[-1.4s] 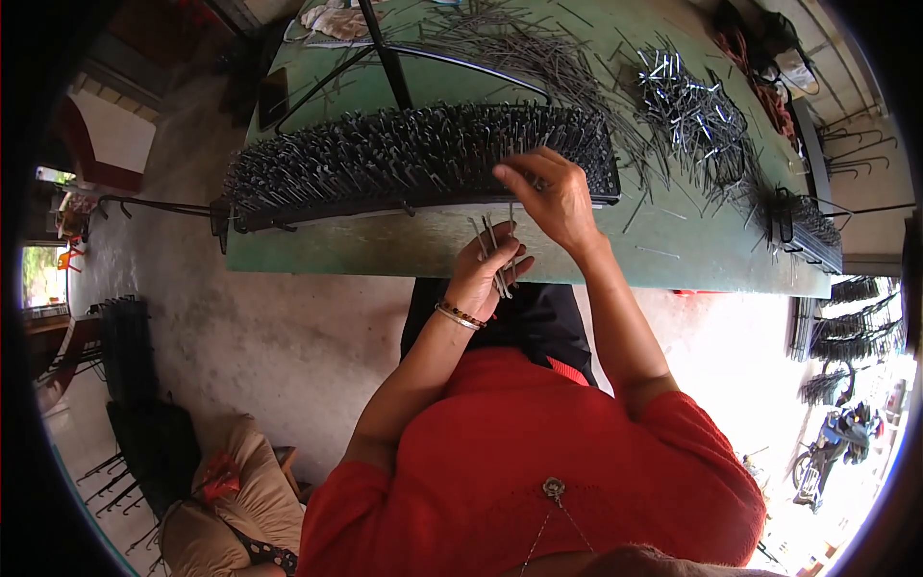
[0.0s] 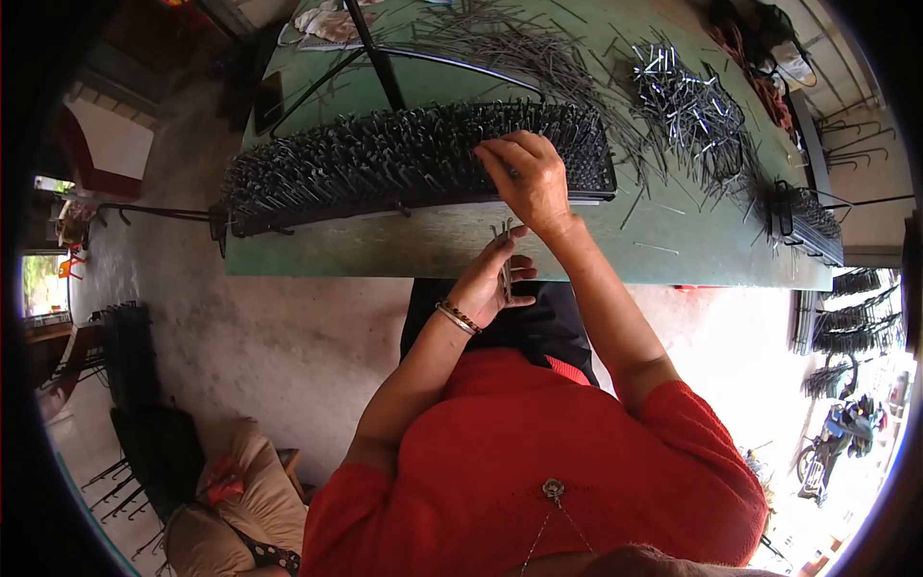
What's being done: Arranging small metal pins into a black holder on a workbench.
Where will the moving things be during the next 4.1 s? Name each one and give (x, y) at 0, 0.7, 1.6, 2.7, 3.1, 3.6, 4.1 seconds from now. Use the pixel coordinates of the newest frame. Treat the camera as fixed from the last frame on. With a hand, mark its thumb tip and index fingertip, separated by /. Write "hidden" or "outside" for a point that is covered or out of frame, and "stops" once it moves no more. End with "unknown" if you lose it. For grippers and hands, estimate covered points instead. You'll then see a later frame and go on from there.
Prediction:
small bunch of metal pins: (505, 264) (506, 262) (508, 258) (498, 261) (483, 259) stops
left hand: (510, 240)/(524, 235) (513, 245)/(521, 233) (513, 242)/(528, 231) (504, 243)/(522, 240) (489, 241)/(508, 241) stops
right hand: (485, 157)/(488, 147) (484, 160)/(488, 149) (489, 165)/(490, 158) (502, 164)/(510, 164) (503, 169)/(508, 166) (500, 150)/(500, 140) (492, 162)/(491, 144)

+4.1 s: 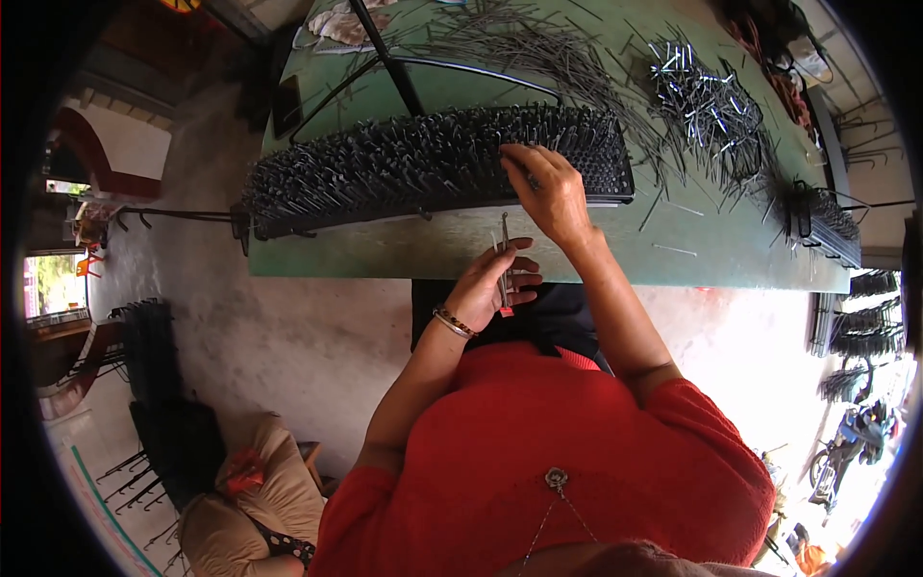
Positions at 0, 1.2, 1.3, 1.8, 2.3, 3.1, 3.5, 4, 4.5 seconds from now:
small bunch of metal pins: (503, 264) (514, 269) (515, 270) (516, 272) (513, 267) (520, 273) (520, 278) (522, 268) hidden
left hand: (510, 250)/(528, 243) (522, 250)/(542, 248) (523, 254)/(542, 252) (523, 259)/(544, 257) (518, 251)/(542, 250) (527, 251)/(547, 251) (528, 255)/(549, 255) (528, 249)/(551, 245) (526, 226)/(525, 195)
right hand: (511, 166)/(509, 149) (536, 146)/(544, 129) (527, 140)/(536, 122) (510, 156)/(513, 140) (522, 183)/(529, 167) (561, 129)/(563, 119) (543, 146)/(543, 135) (523, 215)/(524, 205) (566, 129)/(571, 114)

